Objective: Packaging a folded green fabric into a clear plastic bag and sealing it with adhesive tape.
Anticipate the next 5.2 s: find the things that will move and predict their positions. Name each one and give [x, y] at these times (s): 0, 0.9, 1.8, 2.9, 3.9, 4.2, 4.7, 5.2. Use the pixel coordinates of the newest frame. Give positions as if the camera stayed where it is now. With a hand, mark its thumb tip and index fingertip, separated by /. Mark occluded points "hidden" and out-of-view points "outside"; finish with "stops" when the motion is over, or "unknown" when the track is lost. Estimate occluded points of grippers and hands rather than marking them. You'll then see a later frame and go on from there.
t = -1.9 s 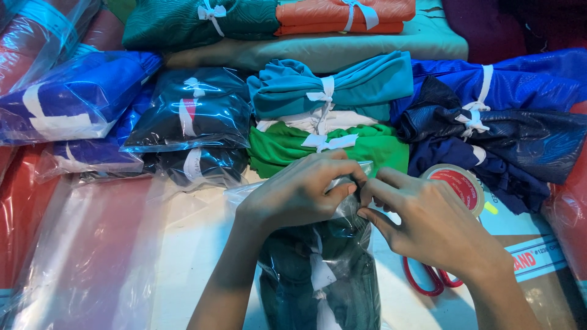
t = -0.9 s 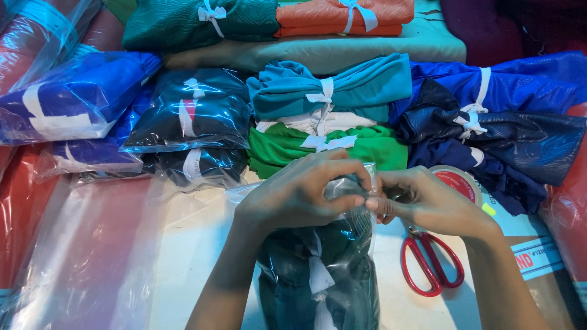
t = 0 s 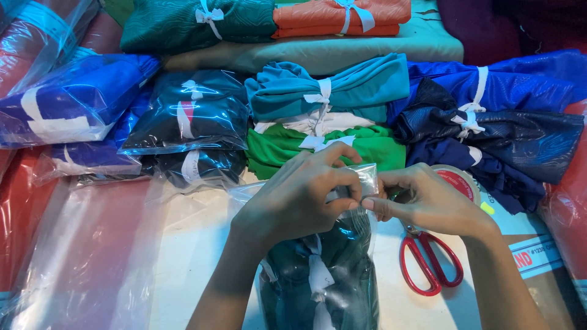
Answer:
left hand: [355, 202]/[350, 206] [362, 191]/[360, 162] [363, 183]/[367, 152] [351, 205]/[346, 175] [346, 205]/[339, 174] [347, 209]/[338, 177] [351, 210]/[346, 174] [283, 213]/[292, 165]
right hand: [362, 204]/[377, 220] [353, 208]/[359, 212] [351, 212]/[360, 216] [347, 210]/[354, 212] [350, 207]/[353, 211] [350, 206]/[361, 211] [354, 227]/[355, 217] [372, 226]/[357, 208]

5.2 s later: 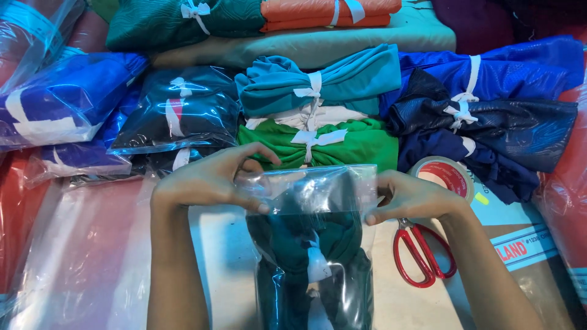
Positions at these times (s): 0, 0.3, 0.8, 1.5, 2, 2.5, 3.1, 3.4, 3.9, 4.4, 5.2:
clear plastic bag with dark green fabric: [313, 258] [328, 255] [326, 252] [322, 247] [320, 247] [321, 246] [327, 270] stops
left hand: [271, 210]/[281, 161] [294, 166]/[293, 129] [296, 206]/[298, 213] [281, 193]/[296, 185] [255, 173]/[280, 177] [284, 181]/[286, 174] [280, 193]/[297, 192] [259, 185]/[281, 186] [258, 180]/[271, 195] [266, 186]/[277, 206] [281, 207]/[292, 193]
right hand: [363, 221]/[348, 203] [365, 187]/[353, 166] [371, 164]/[355, 158] [355, 186]/[354, 149] [360, 169]/[357, 153] [341, 174]/[342, 155] [291, 196]/[290, 200] [289, 209]/[281, 210] [288, 217]/[281, 213] [280, 228]/[277, 221] [307, 216]/[301, 184]

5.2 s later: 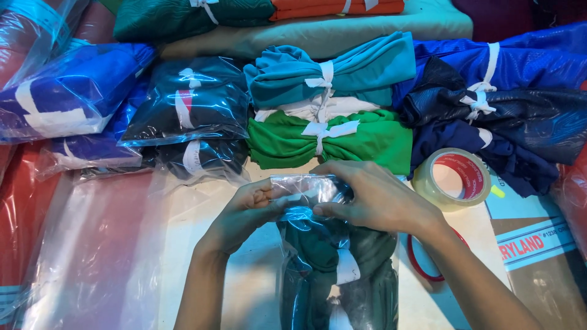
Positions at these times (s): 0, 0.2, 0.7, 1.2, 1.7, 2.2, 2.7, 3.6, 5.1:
left hand: [293, 197]/[303, 183] [291, 198]/[299, 188] [300, 210]/[307, 207] [305, 208]/[294, 201] [288, 206]/[285, 199] [288, 209]/[286, 202] [290, 210]/[288, 203] [292, 208]/[284, 202] [287, 206]/[283, 198]
right hand: [320, 206]/[313, 174] [320, 214]/[312, 176] [318, 209]/[313, 175] [295, 183]/[303, 184] [299, 200]/[304, 179] [299, 217]/[309, 178] [300, 180]/[312, 184] [276, 175]/[286, 179] [312, 181]/[319, 182]

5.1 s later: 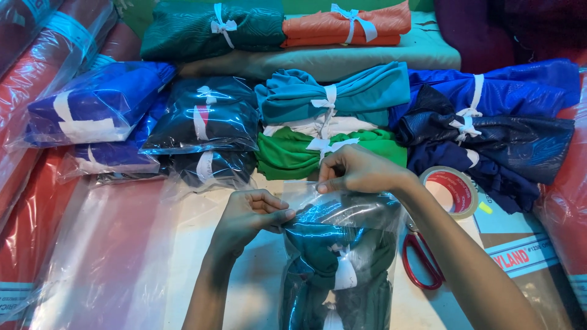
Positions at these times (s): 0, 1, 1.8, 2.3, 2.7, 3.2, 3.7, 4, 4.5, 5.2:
clear plastic bag with dark green fabric: [339, 264] [337, 261] [336, 262] [331, 258] [331, 260] [342, 256] [341, 250] [342, 249] [341, 250] [343, 240]
left hand: [293, 214]/[289, 207] [294, 211]/[287, 206] [290, 209]/[284, 204] [285, 206]/[278, 202] [284, 202]/[276, 200] [292, 206]/[277, 171] [287, 201]/[295, 191] [289, 204]/[293, 186] [285, 211]/[291, 175] [289, 196]/[288, 171]
right hand: [317, 192]/[324, 193] [281, 182]/[289, 188] [337, 196]/[343, 195] [370, 179]/[373, 162] [356, 218]/[377, 172] [362, 213]/[382, 156] [365, 201]/[388, 153] [370, 193]/[390, 157] [369, 193]/[383, 153] [375, 178]/[401, 158]

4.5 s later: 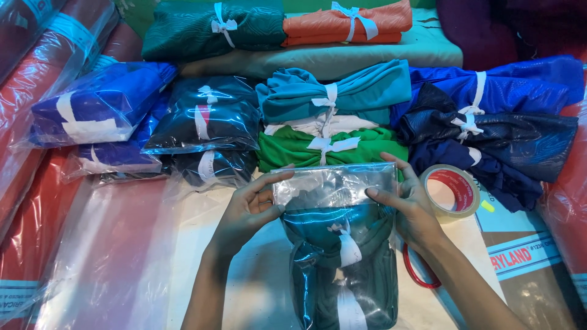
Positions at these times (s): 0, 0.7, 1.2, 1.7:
clear plastic bag with dark green fabric: [341, 248] [344, 237] [343, 233] [341, 231]
left hand: [286, 209]/[291, 173] [290, 194]/[289, 169] [288, 187]/[287, 169] [278, 181]/[274, 167]
right hand: [369, 190]/[384, 151] [375, 176]/[402, 156] [376, 185]/[397, 156] [434, 214]/[425, 193]

